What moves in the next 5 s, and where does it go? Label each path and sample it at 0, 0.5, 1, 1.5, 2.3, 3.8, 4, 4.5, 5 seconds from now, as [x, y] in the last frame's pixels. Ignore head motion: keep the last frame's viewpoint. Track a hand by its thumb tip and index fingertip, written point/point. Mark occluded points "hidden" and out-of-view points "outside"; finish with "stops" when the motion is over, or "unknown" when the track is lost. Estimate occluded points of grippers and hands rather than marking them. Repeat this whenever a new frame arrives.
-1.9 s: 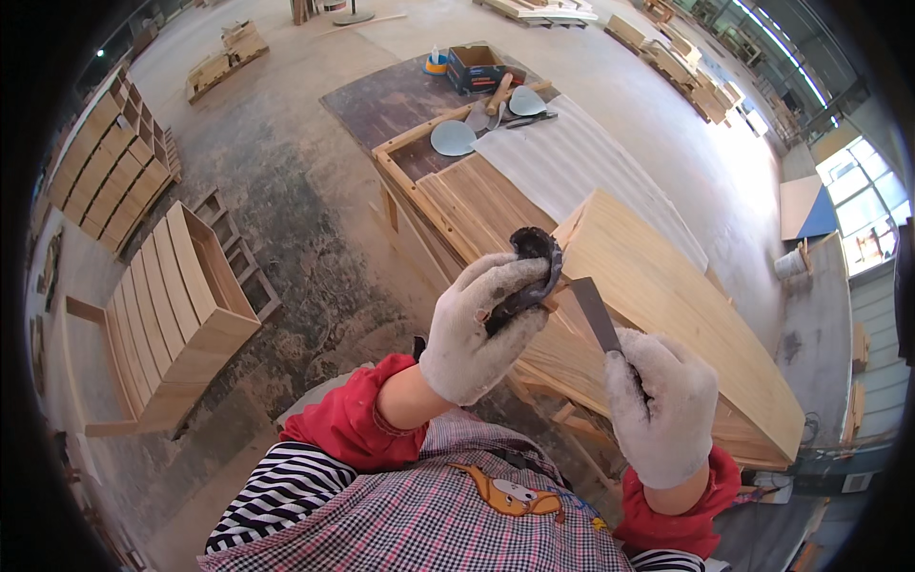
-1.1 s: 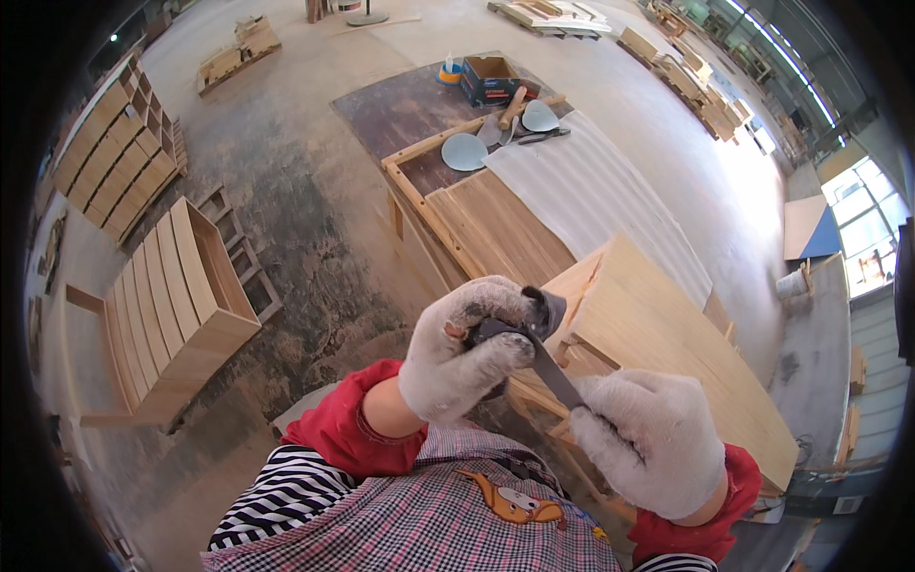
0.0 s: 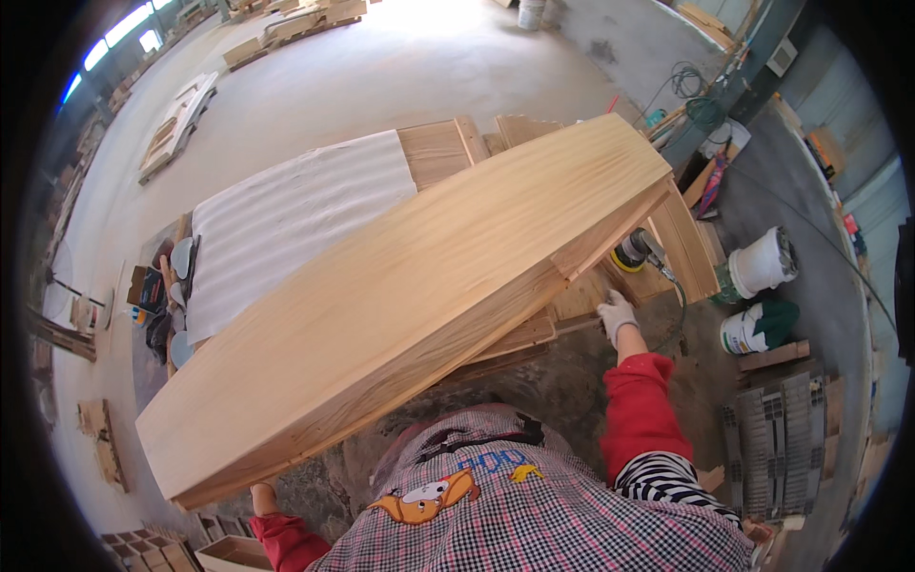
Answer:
wooden drawer frame: [407, 307] [415, 308] [355, 281] [365, 289] [369, 290] [355, 280] [357, 276] [354, 281] [361, 294]
putty knife with wooden handle: [660, 289] [612, 276] [584, 269] stops
mallet with wooden handle: hidden hidden hidden [576, 241] [576, 241] [576, 241] [575, 243] [511, 188] [587, 230]
left hand: [270, 448]/[259, 436] [298, 455]/[287, 450] [222, 401]/[214, 397] [224, 350]/[216, 341] [222, 348]/[204, 345] [390, 362]/[376, 351] [392, 361]/[377, 350] [396, 357]/[384, 349] [401, 356]/[391, 339]
right hand: [601, 306]/[601, 297] [570, 290]/[569, 276] [524, 288]/[529, 289] [527, 278]/[534, 277] [531, 281]/[546, 279] [598, 279]/[603, 265] [616, 294]/[621, 278] [549, 248]/[553, 245] [612, 290]/[622, 270]

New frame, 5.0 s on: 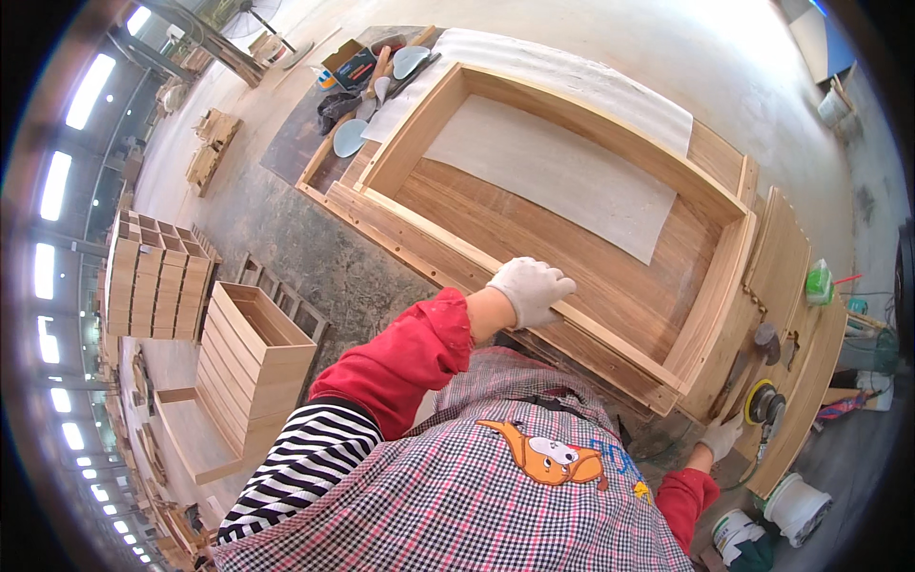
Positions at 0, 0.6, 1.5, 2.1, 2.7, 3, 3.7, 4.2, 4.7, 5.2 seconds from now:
wooden drawer frame: [558, 222] [638, 223] [657, 239] [655, 233] [655, 221] stops
putty knife with wooden handle: [728, 382] [728, 382] [722, 385] [705, 333] stops
left hand: [556, 317]/[561, 294] [632, 152]/[596, 136] [624, 85]/[574, 111] [678, 107]/[623, 122] [700, 110]/[642, 132] [682, 108]/[630, 129] [677, 108]/[623, 128] [704, 114]/[636, 134] [689, 112]/[627, 128] [698, 116]/[647, 131]
right hand: [723, 418]/[744, 412] [715, 416]/[738, 406] [719, 383]/[721, 376] [699, 340]/[696, 335] stops

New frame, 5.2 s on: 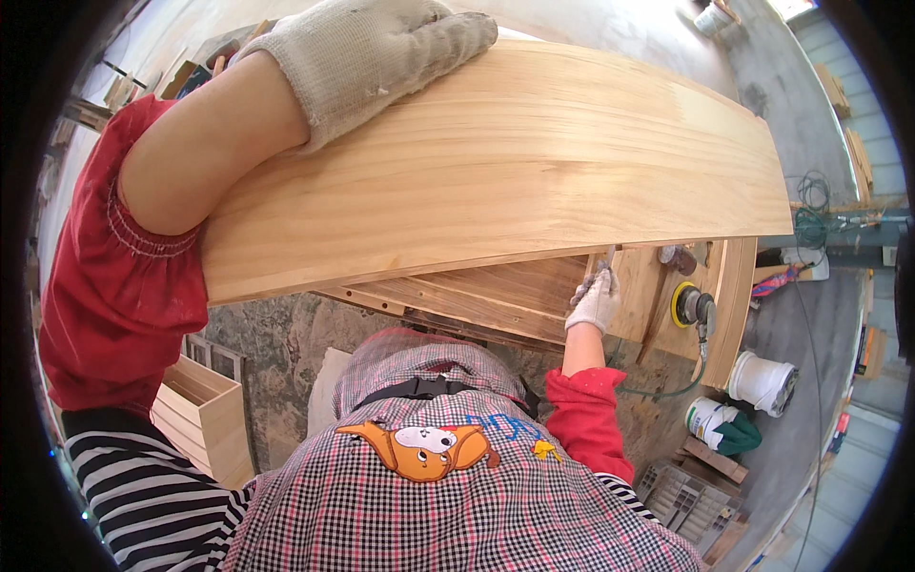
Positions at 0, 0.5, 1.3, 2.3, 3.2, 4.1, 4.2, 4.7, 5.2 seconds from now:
wooden drawer frame: [493, 169] [435, 197] [479, 175] [443, 169] [472, 187] [463, 176] [458, 180] [459, 182] [467, 180]
putty knife with wooden handle: [603, 263] [609, 252] [628, 330] [645, 294] stops
left hand: [518, 28]/[460, 67] [504, 22]/[474, 62] [484, 37]/[416, 61] [410, 269]/[404, 244] [410, 285]/[402, 264] [428, 289]/[412, 268] [430, 286]/[413, 264] [437, 286]/[419, 265] [436, 285]/[419, 259]
right hand: [605, 269]/[600, 263] [611, 259]/[604, 258] [637, 315]/[635, 306] [618, 312]/[621, 305] [627, 328]/[625, 319] [585, 216]/[602, 193] [588, 218]/[604, 195] [597, 209]/[616, 199] [626, 251]/[617, 247]

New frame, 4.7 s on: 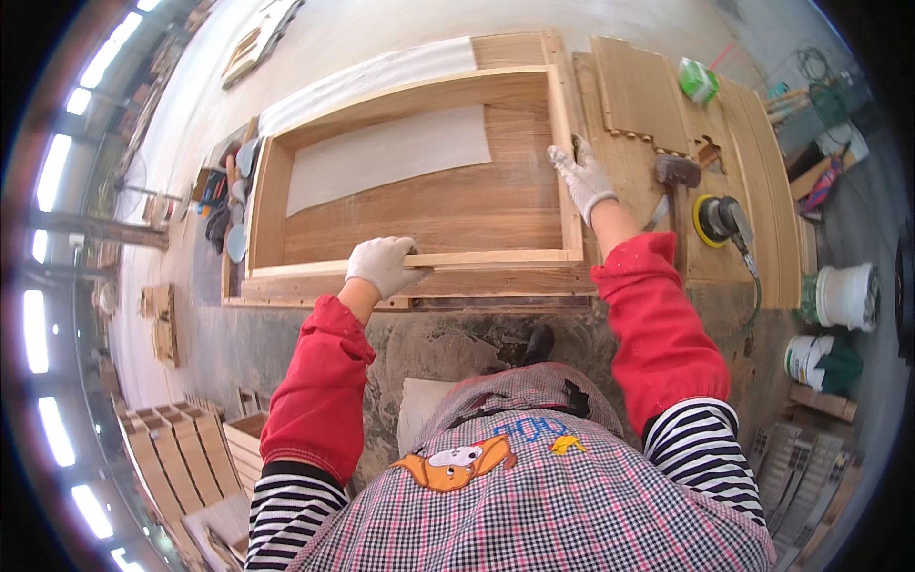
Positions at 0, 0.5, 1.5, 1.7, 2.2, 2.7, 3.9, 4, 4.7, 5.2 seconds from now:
wooden drawer frame: [415, 179] [423, 176] [391, 210] [409, 213] [414, 230] [280, 418] [291, 346] [301, 344] [324, 244] [407, 148]
left hand: [428, 272]/[411, 259] [428, 272]/[410, 255] [437, 302]/[431, 271] [433, 308]/[429, 273] [275, 377]/[273, 290] [182, 392]/[182, 364] [180, 313]/[189, 323] [179, 332]/[183, 327] [232, 297]/[219, 282] [337, 226]/[317, 217]
right hand: [553, 152]/[579, 138] [606, 182]/[600, 183] [625, 189]/[610, 174] [624, 187]/[594, 182] [604, 247]/[580, 235] [419, 435]/[416, 424] [545, 309]/[537, 294] [555, 303]/[538, 293] [669, 224]/[607, 180] [607, 172]/[597, 166]

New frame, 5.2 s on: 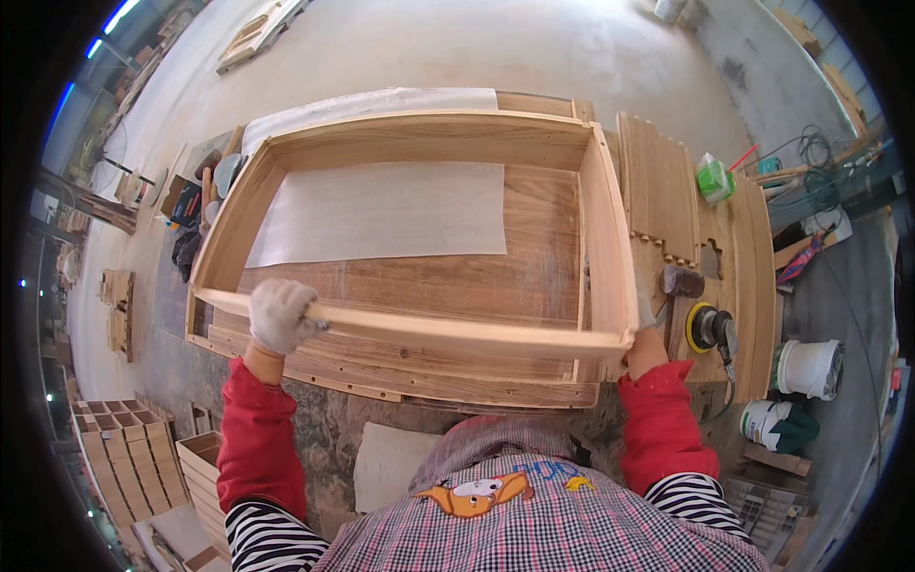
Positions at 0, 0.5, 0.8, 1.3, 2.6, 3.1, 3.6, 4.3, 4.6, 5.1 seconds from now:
wooden drawer frame: [422, 236] [420, 249] [415, 267] [397, 276] [448, 271] [439, 270] [433, 296] [436, 295] [434, 291] [392, 290]
putty knife with wooden handle: hidden [652, 329] [652, 329] [652, 329] [652, 329] [638, 330] [615, 399] [622, 401] [625, 401] [578, 401]
left hand: [334, 319]/[308, 300] [357, 357]/[345, 329] [360, 364]/[346, 347] [386, 361]/[366, 341] [493, 380]/[481, 363] [486, 380]/[478, 360] [491, 380]/[480, 360] [491, 378]/[482, 361] [497, 379]/[487, 361] [482, 387]/[475, 365]
right hand: [623, 287]/[611, 273] [580, 300]/[597, 276] [580, 317]/[597, 296] [600, 298]/[622, 283] [640, 371]/[640, 354] [636, 355]/[641, 332] [638, 413]/[628, 396] [637, 409]/[626, 389] [637, 404]/[625, 386] [597, 420]/[581, 399]

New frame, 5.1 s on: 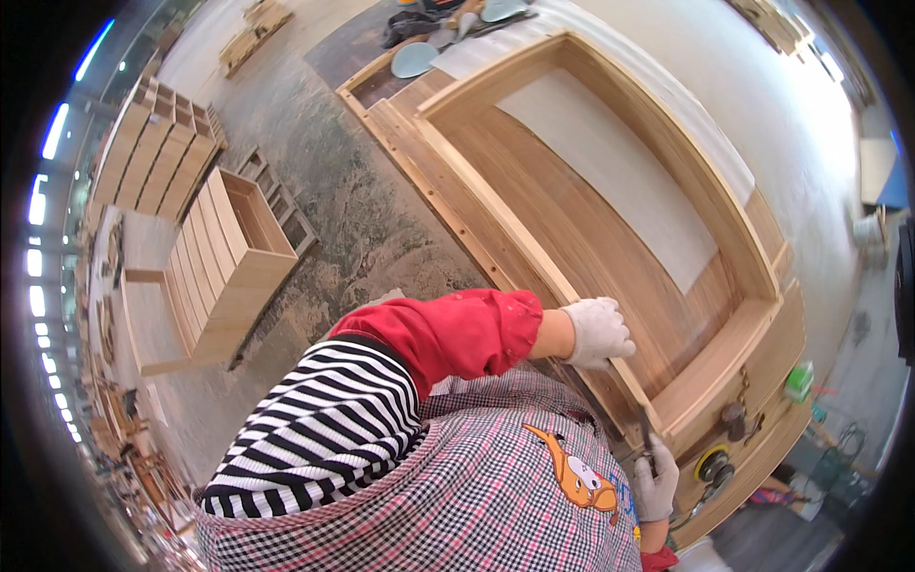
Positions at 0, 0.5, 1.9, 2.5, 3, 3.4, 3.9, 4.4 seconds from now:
wooden drawer frame: [608, 236] [580, 179] [558, 158] [561, 166] [565, 169] [550, 165] stops
putty knife with wooden handle: [646, 436] [462, 157] [443, 132] [451, 132] [451, 136] [455, 147] [446, 147] [443, 148]
left hand: [600, 366]/[611, 347] [546, 255]/[556, 228] [550, 225]/[567, 212] [551, 234]/[564, 214] [555, 242]/[567, 221] [519, 216]/[536, 215] [505, 201]/[505, 208] [501, 202]/[501, 209]
right hand: [644, 460]/[647, 436] [489, 182]/[484, 161] [473, 149]/[459, 133] [477, 155]/[461, 134] [473, 153]/[464, 133] [455, 169]/[465, 149] [452, 167]/[458, 145] [448, 170]/[455, 147]

